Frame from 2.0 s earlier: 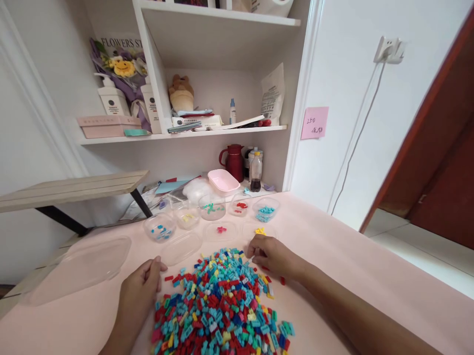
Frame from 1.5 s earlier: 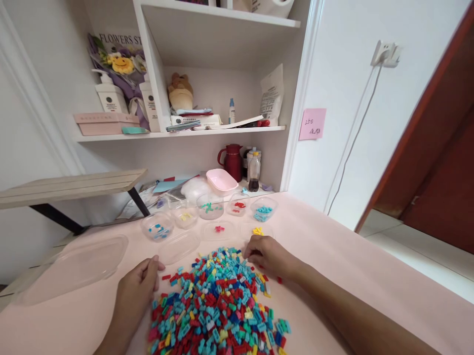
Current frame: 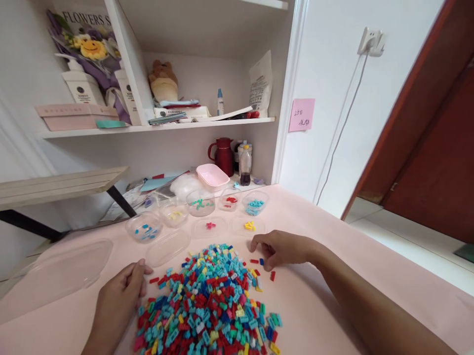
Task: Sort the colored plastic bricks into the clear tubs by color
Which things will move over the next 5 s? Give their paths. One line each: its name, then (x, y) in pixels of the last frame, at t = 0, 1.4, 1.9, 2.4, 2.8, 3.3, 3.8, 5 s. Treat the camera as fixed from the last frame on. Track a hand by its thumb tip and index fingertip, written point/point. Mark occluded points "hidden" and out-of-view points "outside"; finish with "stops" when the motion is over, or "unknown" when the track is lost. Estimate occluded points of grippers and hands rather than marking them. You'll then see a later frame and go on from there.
long red brick: (273, 276) (274, 272) (271, 271) (261, 252) (257, 246) (239, 191) hidden hidden
right hand: (271, 271)/(255, 257) (284, 281)/(273, 272) (279, 277)/(272, 274) (268, 253)/(262, 255) (259, 250)/(260, 251) (235, 194)/(240, 195) (232, 185)/(234, 187) (253, 256)/(248, 259)

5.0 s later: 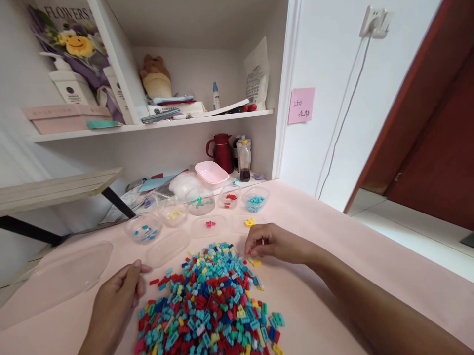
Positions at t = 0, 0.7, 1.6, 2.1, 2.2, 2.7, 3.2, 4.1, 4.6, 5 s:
right hand: (253, 255)/(248, 258) (255, 254)/(252, 257) (251, 267)/(248, 264) (250, 264)/(246, 264) (252, 258)/(247, 262) (259, 257)/(245, 256) (254, 257)/(245, 264) (247, 264)/(244, 270) (253, 252)/(248, 257) (253, 256)/(249, 258)

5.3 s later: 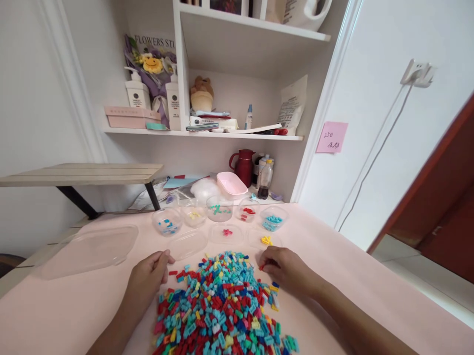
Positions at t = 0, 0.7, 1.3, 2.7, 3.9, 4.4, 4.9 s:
right hand: (271, 268)/(263, 270) (261, 221)/(258, 224) (261, 251)/(258, 255) (265, 225)/(261, 226) (292, 242)/(288, 241) (284, 249)/(278, 250) (288, 294)/(275, 289)

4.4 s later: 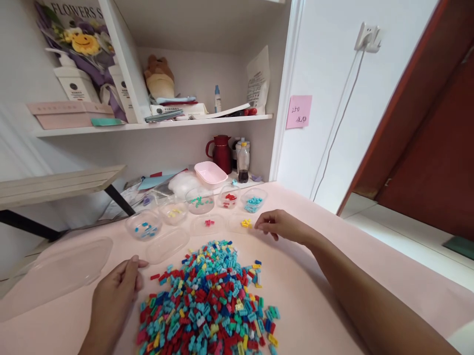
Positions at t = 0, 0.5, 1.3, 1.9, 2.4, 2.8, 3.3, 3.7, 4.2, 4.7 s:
light blue brick: hidden hidden hidden hidden hidden hidden hidden (247, 254) (245, 239) hidden
left hand: (140, 259)/(146, 266) (140, 259)/(147, 265) (127, 260)/(136, 270) (129, 259)/(137, 269) (127, 259)/(136, 270) (129, 260)/(137, 269) (129, 259)/(137, 266) stops
right hand: (261, 229)/(257, 232) (267, 271)/(255, 269) (247, 225)/(245, 228) (240, 248)/(235, 245) (240, 262)/(230, 255) (240, 261)/(232, 258) (243, 260)/(237, 258) (257, 251)/(251, 254) (253, 236)/(249, 238) (258, 195)/(254, 197)

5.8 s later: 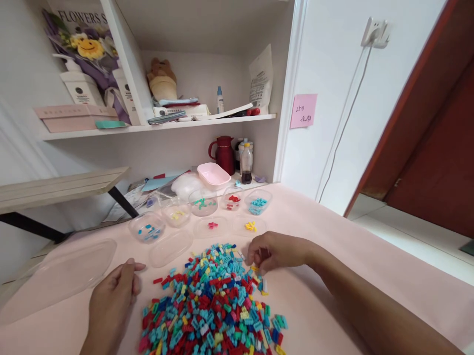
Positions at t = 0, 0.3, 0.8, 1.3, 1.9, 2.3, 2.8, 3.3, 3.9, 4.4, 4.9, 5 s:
yellow brick: hidden hidden (254, 259) (252, 258) (259, 221) stops
right hand: (262, 274)/(252, 270) (260, 274)/(257, 274) (263, 243)/(261, 243) (257, 261)/(261, 259) (262, 219)/(261, 221) (259, 220)/(257, 226) (250, 256)/(240, 252) (247, 265)/(238, 255) (247, 269)/(241, 267) (244, 242)/(242, 242) (263, 187)/(262, 185) (263, 189)/(262, 185)

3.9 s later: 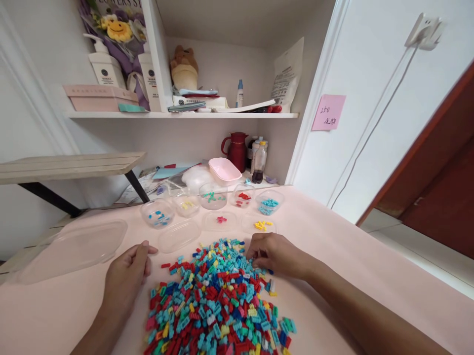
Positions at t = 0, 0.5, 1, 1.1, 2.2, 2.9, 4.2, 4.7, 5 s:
right hand: (256, 265)/(249, 262) (256, 238)/(252, 238) (279, 186)/(277, 183) (279, 187)/(277, 184) (280, 270)/(272, 263) (265, 257)/(265, 260) (291, 312)/(277, 300) (284, 307)/(274, 290) (273, 295)/(271, 289)

